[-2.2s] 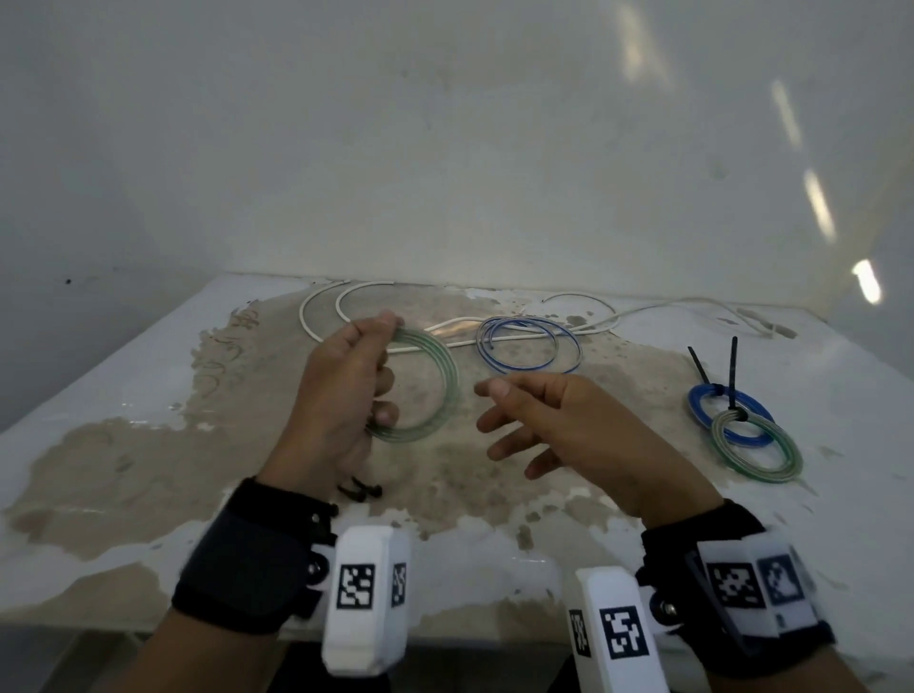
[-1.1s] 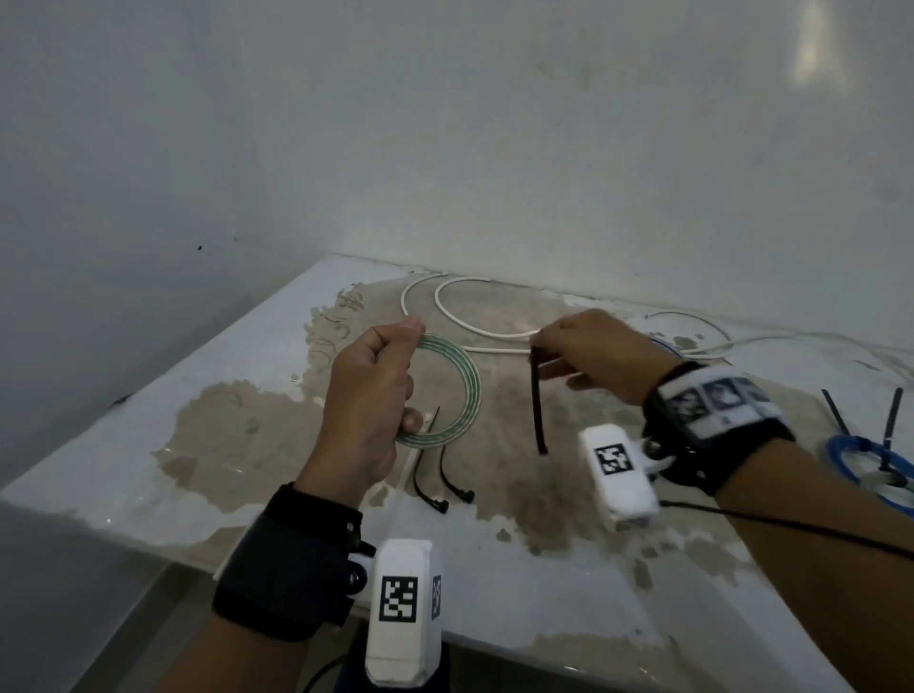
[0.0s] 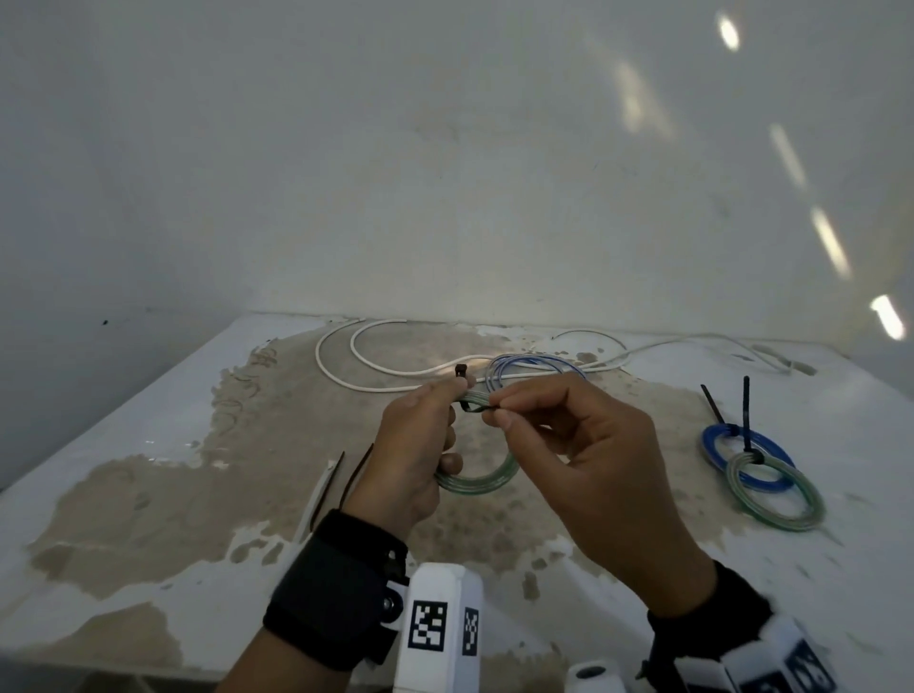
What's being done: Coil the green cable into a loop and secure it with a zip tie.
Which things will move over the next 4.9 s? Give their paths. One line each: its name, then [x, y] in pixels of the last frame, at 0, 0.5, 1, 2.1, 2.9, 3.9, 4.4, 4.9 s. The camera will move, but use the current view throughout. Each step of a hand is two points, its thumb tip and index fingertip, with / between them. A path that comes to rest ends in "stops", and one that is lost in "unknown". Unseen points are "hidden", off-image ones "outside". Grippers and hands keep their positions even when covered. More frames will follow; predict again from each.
green cable coil: [478, 450] [477, 438] [469, 432] [483, 456] [483, 447] [480, 444] [483, 447] [484, 460]
black zip tie: [473, 399] [465, 431] [446, 429] [480, 397] [493, 389] [495, 389] [499, 391] [496, 405]
left hand: [462, 381]/[476, 382] [455, 368]/[474, 366] [445, 365]/[464, 362] [471, 368]/[495, 371] [479, 364]/[501, 362] [477, 367]/[497, 360] [483, 372]/[502, 363] [487, 383]/[510, 386]
right hand: [505, 422]/[503, 410] [512, 416]/[476, 401] [449, 479]/[427, 459] [477, 382]/[488, 365] [490, 384]/[501, 377] [497, 371]/[490, 384] [499, 373]/[500, 394] [510, 364]/[503, 384]

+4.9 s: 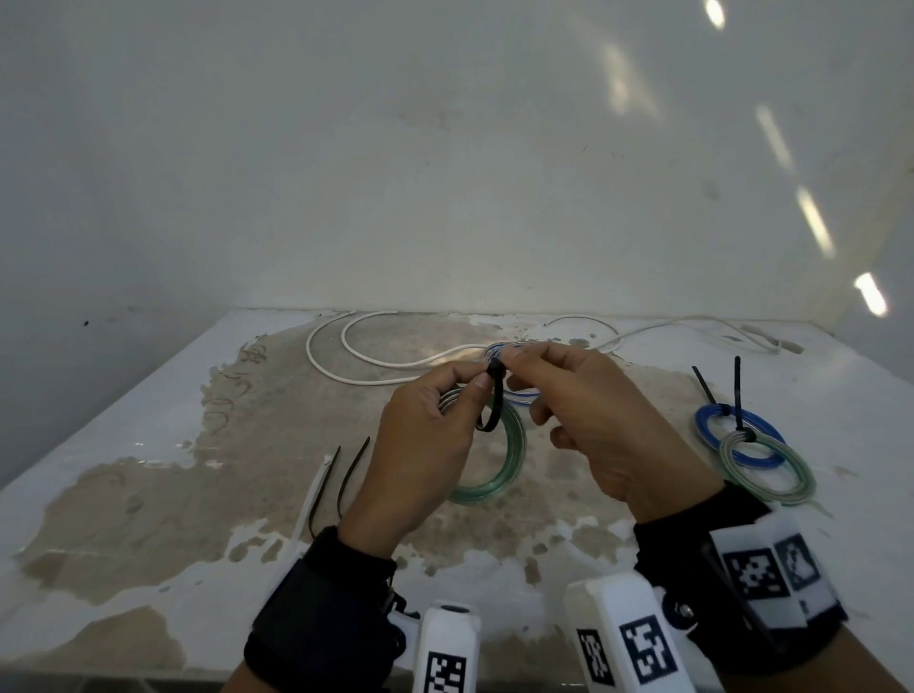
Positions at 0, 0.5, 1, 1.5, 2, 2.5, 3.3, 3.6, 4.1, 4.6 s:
green cable coil: [483, 449] [486, 454] [485, 458] [487, 467] [484, 454] [489, 447] [497, 439] [489, 434] [489, 405] [484, 369]
black zip tie: [494, 393] [492, 401] [502, 400] [509, 379] [523, 363] [513, 354] [533, 333] [493, 372] [502, 356] [497, 335]
left hand: [483, 372]/[507, 373] [479, 369]/[505, 360] [489, 378]/[510, 387] [479, 384]/[501, 391] [473, 378]/[487, 376] [466, 368]/[479, 377] [482, 357]/[495, 376] [469, 352]/[482, 370] [467, 375]/[479, 381] [454, 371]/[470, 365]
right hand: [506, 352]/[500, 372] [501, 367]/[496, 372] [510, 352]/[506, 359] [520, 320]/[515, 338] [509, 336]/[488, 352] [490, 366]/[485, 369] [514, 331]/[508, 346] [513, 341]/[489, 376] [522, 374]/[512, 378] [521, 381]/[507, 384]

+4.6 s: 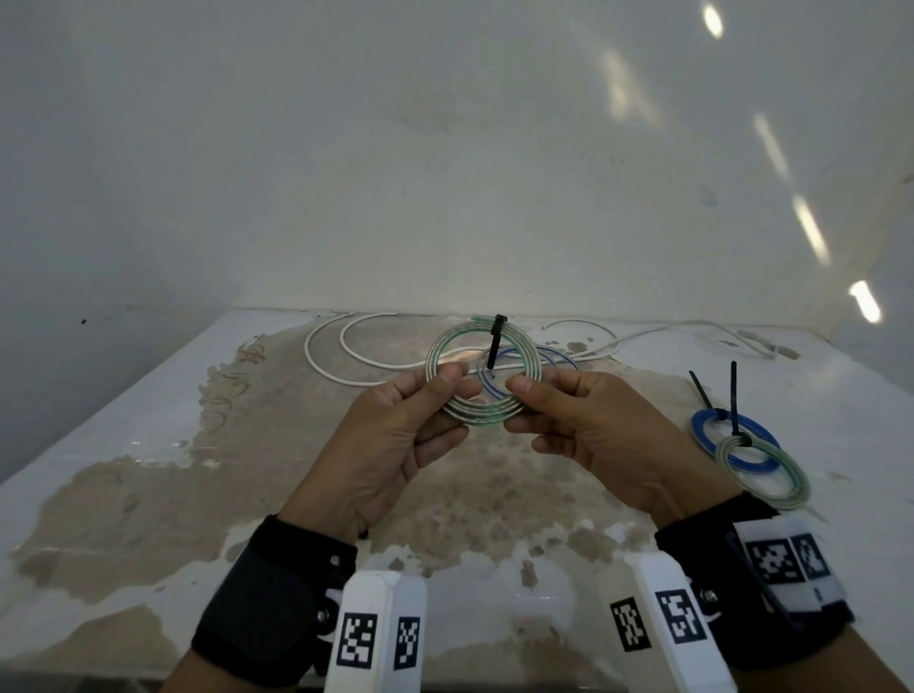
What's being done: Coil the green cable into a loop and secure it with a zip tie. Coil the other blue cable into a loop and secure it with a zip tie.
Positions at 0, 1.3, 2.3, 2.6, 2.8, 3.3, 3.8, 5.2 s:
green cable coil: [483, 372] [475, 415] [482, 440] [480, 440] [470, 424] [501, 387] [509, 370] [824, 498]
black zip tie: [496, 337] [480, 368] [506, 316] [499, 326] [471, 354] [503, 338] [503, 325] [729, 440]
left hand: [453, 372]/[468, 367] [480, 337]/[490, 366] [494, 355]/[496, 390] [488, 355]/[493, 382] [467, 345]/[473, 373] [465, 355]/[485, 369] [462, 354]/[483, 344] [559, 474]/[536, 425]
right hand: [519, 384]/[505, 387] [511, 412]/[494, 420] [496, 329]/[495, 346] [487, 330]/[480, 350] [488, 362]/[473, 386] [533, 383]/[521, 382] [551, 379]/[520, 372] [790, 516]/[782, 524]

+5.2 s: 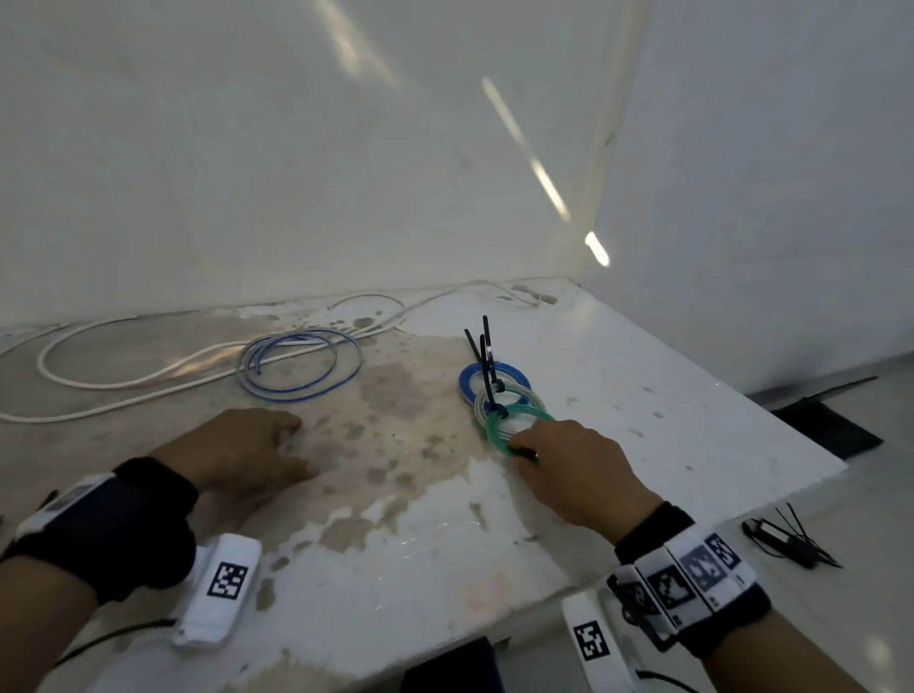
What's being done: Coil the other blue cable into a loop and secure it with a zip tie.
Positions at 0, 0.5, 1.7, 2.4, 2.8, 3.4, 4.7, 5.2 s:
green cable coil: [517, 432] [503, 435] hidden [419, 413] stops
black zip tie: [488, 389] [493, 390] [478, 358] stops
thin translucent blue cable: [299, 363] [299, 363] [280, 351] [236, 372] [184, 396] [142, 470] [223, 415] [240, 411]
left hand: [320, 466]/[302, 417] [320, 467]/[301, 419] [238, 356]/[231, 372] [154, 330]/[183, 332] [116, 299]/[147, 326] [55, 334]/[92, 377] [130, 331]/[164, 334] [158, 329]/[193, 332]
right hand: [522, 448]/[520, 456] [505, 459]/[506, 452] [267, 392]/[275, 393] [255, 321]/[273, 313] [214, 308]/[199, 325] [212, 364]/[203, 371] [278, 339]/[260, 344] [269, 316]/[261, 322]

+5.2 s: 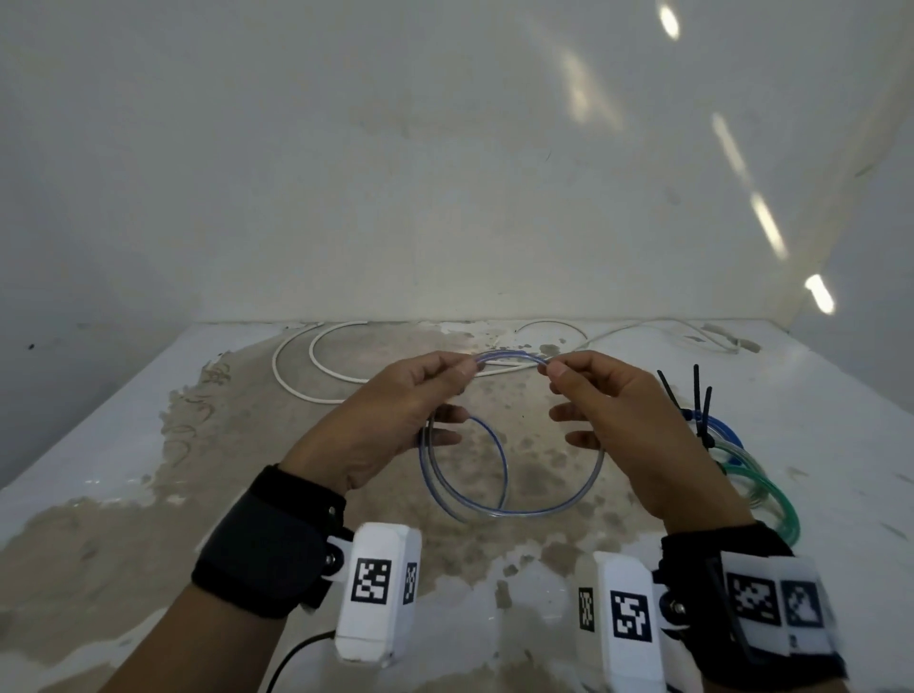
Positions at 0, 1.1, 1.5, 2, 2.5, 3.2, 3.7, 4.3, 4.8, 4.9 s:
thin translucent blue cable: [510, 436] [500, 407] [521, 421] [503, 429] [504, 455] [521, 442] [505, 433] [419, 371] [468, 384] [469, 384]
left hand: [467, 362]/[486, 365] [388, 340]/[406, 335] [483, 308]/[500, 312] [438, 321]/[463, 339] [474, 348]/[497, 351] [480, 376]/[498, 384] [467, 364]/[480, 366] [373, 334]/[387, 326] [423, 373]/[439, 370] [431, 378]/[447, 375]
right hand: [553, 362]/[541, 364] [580, 359]/[565, 361] [566, 319]/[548, 331] [578, 344]/[557, 354] [537, 354]/[521, 365] [519, 345]/[506, 349] [497, 342]/[486, 347] [473, 434]/[452, 504] [516, 380]/[500, 376] [520, 381]/[505, 371]

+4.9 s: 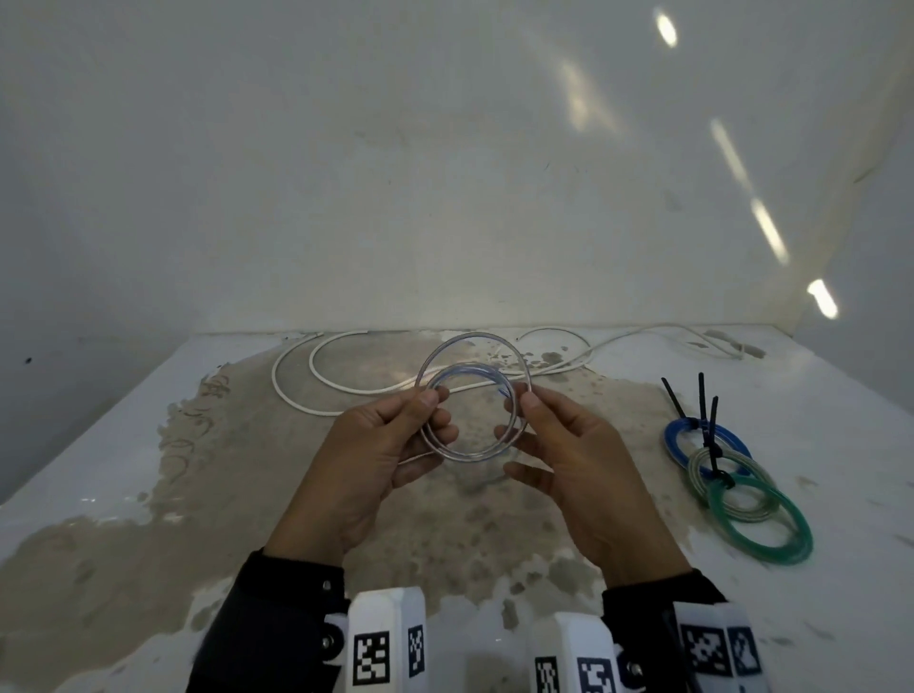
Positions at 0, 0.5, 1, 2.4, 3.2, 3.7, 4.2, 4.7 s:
thin translucent blue cable: [473, 399] [472, 436] [474, 444] [506, 441] [460, 363] [489, 361] [495, 382] [500, 418]
left hand: [434, 392]/[450, 389] [448, 402]/[467, 407] [454, 410]/[472, 422] [475, 395]/[488, 393] [426, 349]/[439, 343] [440, 358]/[454, 351] [450, 375]/[464, 371] [467, 398]/[479, 399]
right hand: [525, 394]/[509, 385] [524, 416]/[503, 411] [515, 423]/[499, 430] [549, 393]/[534, 397] [522, 397]/[494, 453] [528, 382]/[514, 400] [525, 403]/[510, 402] [543, 393]/[520, 399]

